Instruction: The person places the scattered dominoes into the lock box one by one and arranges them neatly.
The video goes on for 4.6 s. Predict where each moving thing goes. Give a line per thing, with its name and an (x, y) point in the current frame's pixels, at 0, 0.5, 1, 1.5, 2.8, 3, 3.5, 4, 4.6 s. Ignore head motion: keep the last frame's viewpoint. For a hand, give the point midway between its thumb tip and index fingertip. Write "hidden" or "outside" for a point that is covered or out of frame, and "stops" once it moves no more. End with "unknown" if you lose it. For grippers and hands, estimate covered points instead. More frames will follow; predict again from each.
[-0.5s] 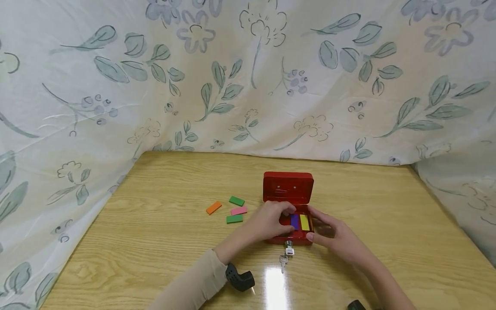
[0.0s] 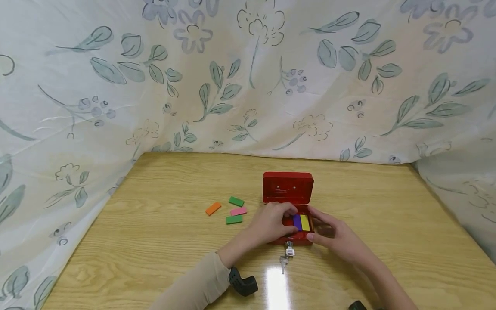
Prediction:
left hand: (299, 223) (299, 222) (300, 222) (300, 222) (235, 202) (224, 201) (216, 204) (215, 209) (215, 209)

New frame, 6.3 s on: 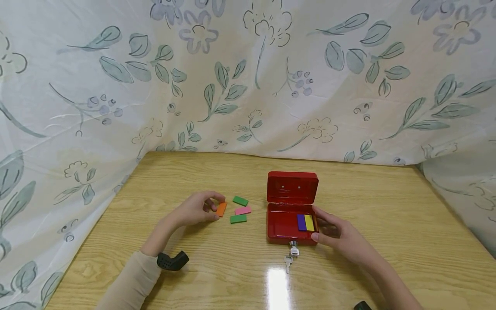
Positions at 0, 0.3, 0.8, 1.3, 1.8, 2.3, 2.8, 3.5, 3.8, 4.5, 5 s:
orange domino: (222, 209) (222, 210) (222, 210) (223, 210) (224, 210) (226, 211) (229, 211) (234, 213) (235, 214) (240, 215) (242, 216)
left hand: (223, 210) (224, 211) (224, 211) (225, 211) (227, 210) (229, 211) (232, 211) (236, 213) (238, 214) (243, 216) (245, 218)

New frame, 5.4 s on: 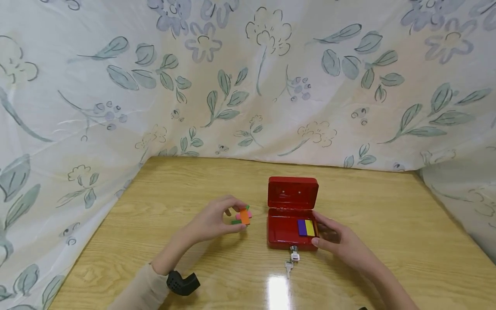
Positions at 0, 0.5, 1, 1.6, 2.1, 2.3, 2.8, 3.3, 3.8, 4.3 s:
orange domino: (245, 217) (255, 211) (269, 216) (278, 217) (283, 219) (286, 219) (290, 221) (294, 224) stops
left hand: (247, 219) (258, 214) (272, 218) (282, 219) (287, 221) (290, 222) (293, 224) (297, 226) stops

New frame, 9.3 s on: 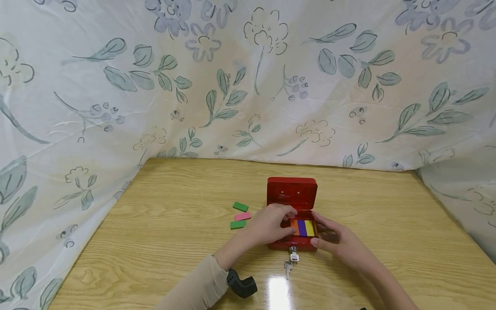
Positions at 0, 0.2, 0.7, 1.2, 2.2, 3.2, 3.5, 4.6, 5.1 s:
left hand: (298, 225) (299, 224) (296, 221) (280, 215) (255, 215) (246, 223) (247, 226) (248, 227) (242, 239)

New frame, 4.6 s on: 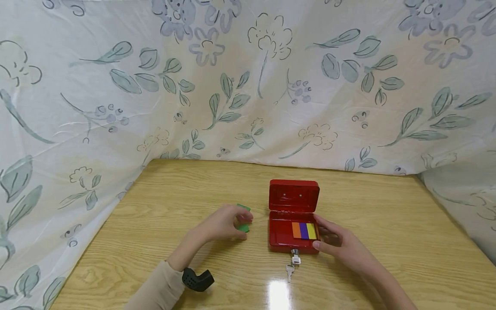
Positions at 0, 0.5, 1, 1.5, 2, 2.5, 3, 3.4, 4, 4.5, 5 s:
left hand: (251, 231) (246, 243) (245, 242) (246, 240) (248, 240) (250, 240) (250, 240) (250, 240) (252, 237) stops

